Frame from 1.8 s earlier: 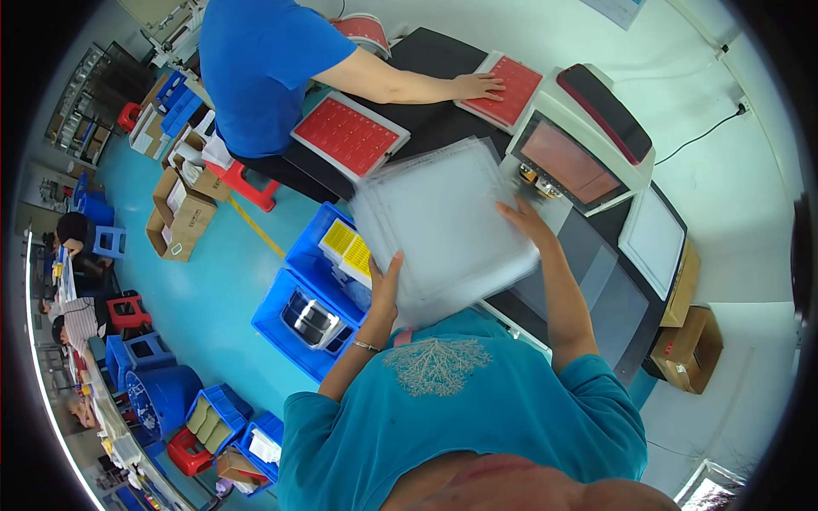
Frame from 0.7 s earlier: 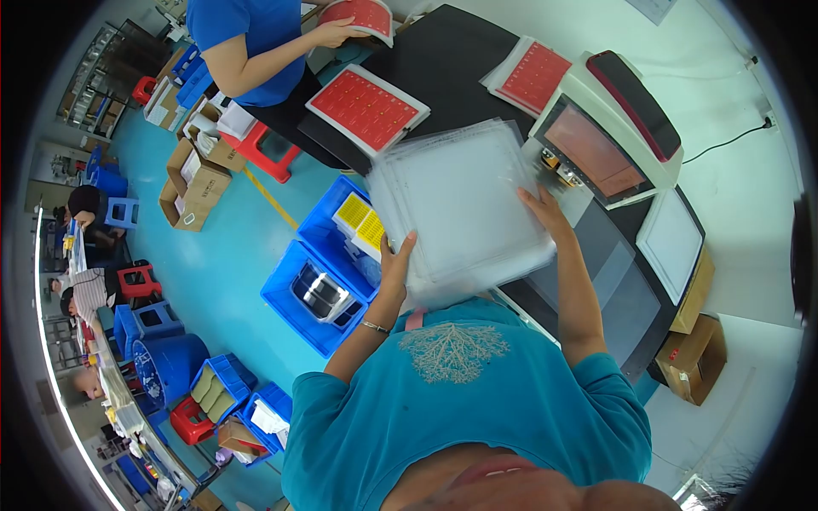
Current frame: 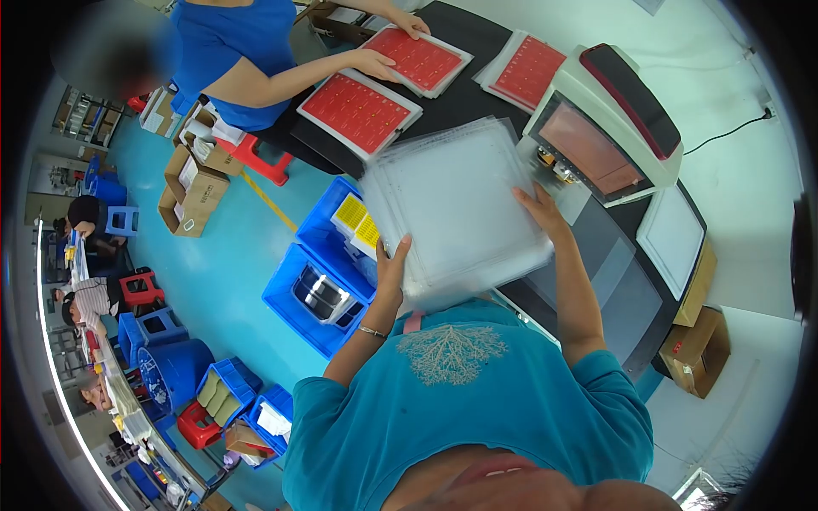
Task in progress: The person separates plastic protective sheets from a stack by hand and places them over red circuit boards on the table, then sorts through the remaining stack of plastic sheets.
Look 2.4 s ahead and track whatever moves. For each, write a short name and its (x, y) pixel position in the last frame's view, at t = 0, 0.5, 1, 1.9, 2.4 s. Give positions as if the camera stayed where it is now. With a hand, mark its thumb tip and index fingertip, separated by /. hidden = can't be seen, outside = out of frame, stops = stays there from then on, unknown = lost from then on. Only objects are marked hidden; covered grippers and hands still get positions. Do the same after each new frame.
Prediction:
stack of translucent plastic sheets: (455, 212) (455, 209) (452, 209) (468, 214) (480, 218)
left hand: (408, 239)/(386, 236) (406, 241)/(387, 237) (419, 242)/(398, 238) (419, 261)/(404, 257) (393, 255)/(399, 251)
right hand: (515, 190)/(530, 179) (516, 190)/(526, 182) (522, 192)/(537, 182) (531, 191)/(548, 175) (538, 181)/(548, 167)

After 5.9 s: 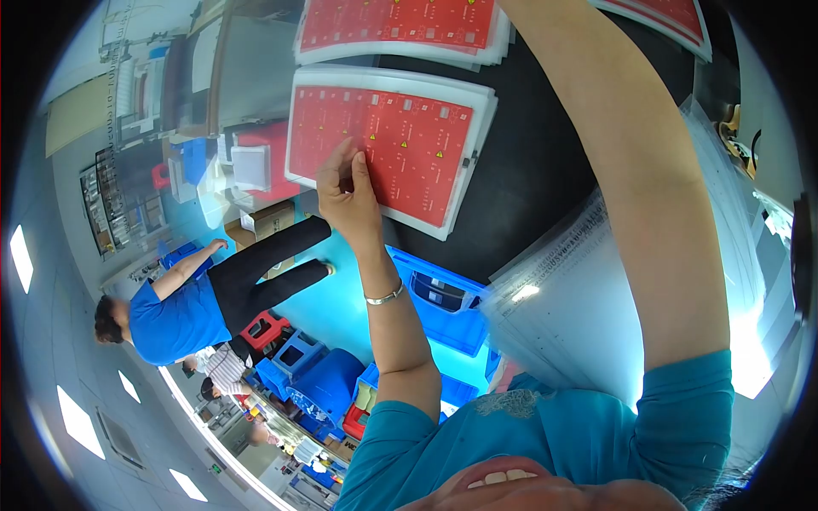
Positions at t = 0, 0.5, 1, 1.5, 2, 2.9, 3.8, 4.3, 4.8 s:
single clear plastic sheet: hidden hidden (232, 104) (282, 124) (285, 135) (285, 179) (275, 181) (279, 175) (212, 215)

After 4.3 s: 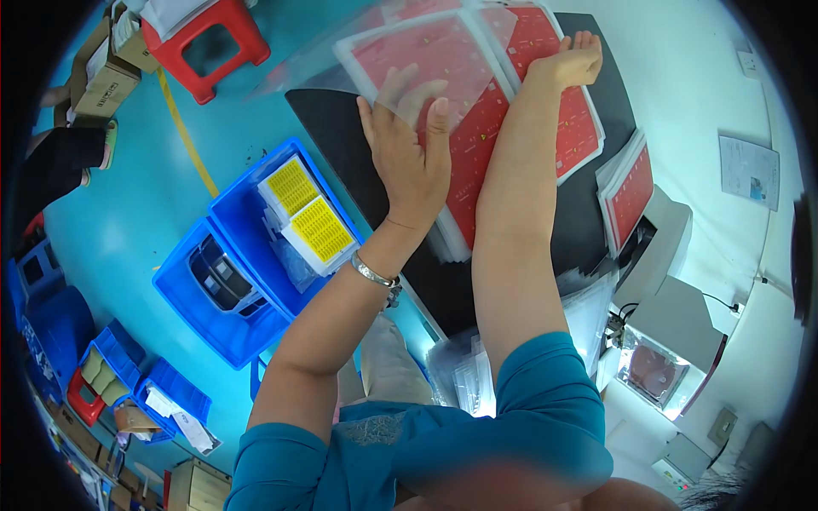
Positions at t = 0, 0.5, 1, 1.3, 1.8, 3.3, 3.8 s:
single clear plastic sheet: (403, 57) outside (627, 112) (646, 156) (642, 167) (726, 184) (648, 85)
left hand: (447, 105)/(442, 88) (535, 51)/(533, 28) (605, 165)/(637, 131) (557, 126)/(576, 90) (557, 127)/(572, 92) (655, 317)/(672, 208) (600, 194)/(617, 124)
right hand: (598, 50)/(596, 39) (618, 13)/(558, 16) (714, 184)/(717, 175) (711, 203)/(714, 195) (709, 207)/(710, 200) (672, 169)/(669, 131) (665, 121)/(659, 115)

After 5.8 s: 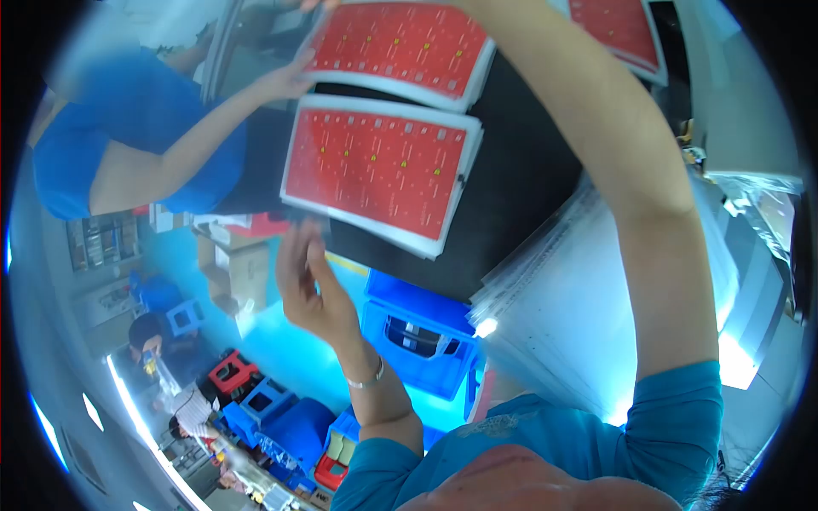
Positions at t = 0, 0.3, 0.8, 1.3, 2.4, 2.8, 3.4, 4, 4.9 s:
single clear plastic sheet: (179, 160) (168, 346) (225, 394) (232, 384) (228, 386) (247, 363) (299, 358) (299, 349) (295, 343)
stack of red printed sheets with white backs: (389, 20) (389, 20) (389, 20) (389, 20) (389, 20) (389, 20) (389, 20) (376, 23) (334, 35)
left hand: (311, 260)/(287, 244) (308, 360)/(285, 331) (351, 399)/(331, 370) (360, 390)/(340, 360) (353, 395)/(334, 367) (342, 400)/(326, 375) (358, 390)/(353, 371) (357, 384)/(351, 364) (354, 381)/(348, 362)
right hand: (260, 5)/(257, 10) (241, 135)/(239, 123) (265, 238)/(265, 210) (279, 241)/(270, 204) (285, 226)/(271, 208) outside (424, 61)/(397, 10) (420, 48)/(371, 36) (369, 14)/outside

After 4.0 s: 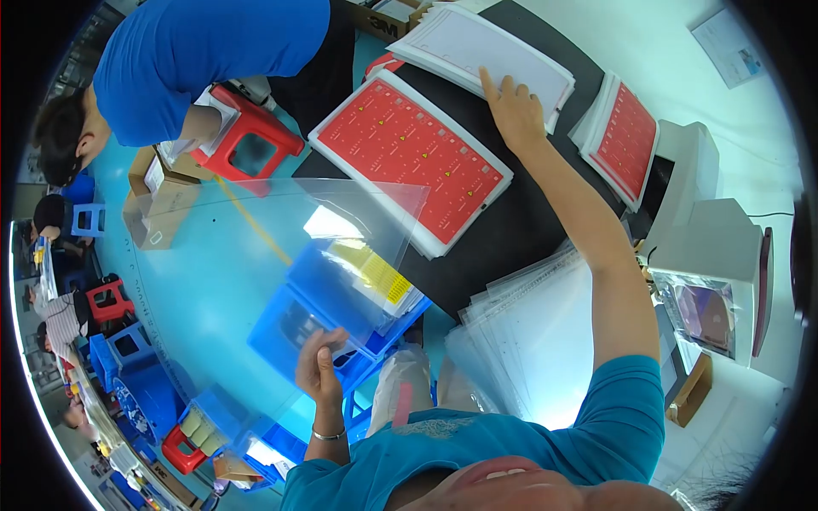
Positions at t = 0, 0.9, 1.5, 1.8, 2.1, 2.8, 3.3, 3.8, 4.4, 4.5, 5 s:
single clear plastic sheet: (268, 294) (266, 285) (268, 268) (287, 246) (257, 182) (349, 152) (348, 158) (322, 240) (351, 279) (353, 278) (355, 286)
stack of red printed sheets with white backs: (486, 61) (490, 58) (513, 88) (500, 92) (489, 94) (522, 94) stops
left hand: (324, 350)/(320, 329) (320, 347)/(316, 326) (318, 338)/(311, 315) (329, 323)/(323, 301) (317, 283)/(315, 257) (379, 192)/(380, 167) (378, 212)/(378, 186) (328, 322)/(321, 288) (347, 359)/(342, 328) (350, 360)/(345, 328) (357, 364)/(352, 333)
right hand: (503, 100)/(483, 69) (507, 60)/(499, 26) (559, 86)/(551, 69) (541, 85)/(536, 66) (533, 83)/(538, 68) (513, 72)/(525, 57) (482, 99)/(494, 74) (481, 123)/(450, 129) (433, 173)/(413, 183) (433, 173)/(414, 182) (426, 186)/(414, 187)

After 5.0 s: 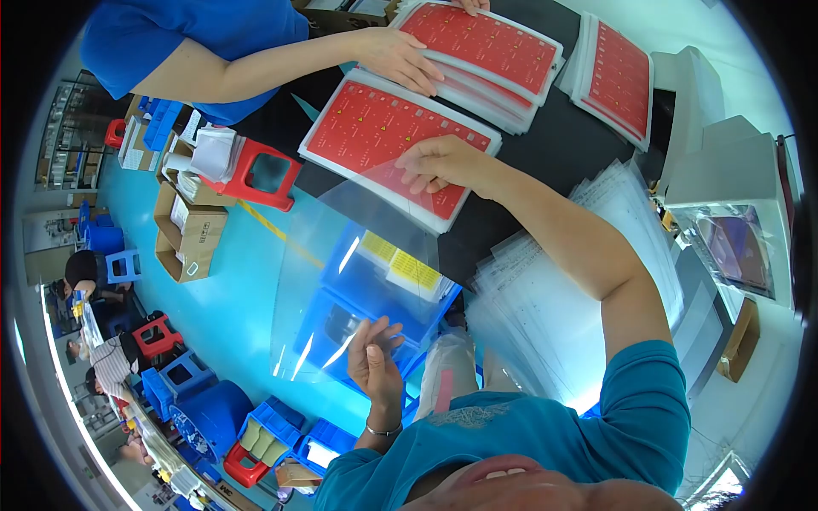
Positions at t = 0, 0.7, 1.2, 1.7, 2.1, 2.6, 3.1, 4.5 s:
single clear plastic sheet: (358, 272) (360, 271) (365, 268) (368, 266) (370, 262) (370, 259) (371, 257) (295, 289)
right hand: (409, 164)/(402, 168) (408, 166)/(402, 168) (409, 168)/(402, 169) (408, 168)/(402, 169) (408, 168)/(402, 168) (410, 168)/(402, 169) (410, 167)/(402, 169) (385, 186)/(383, 175)

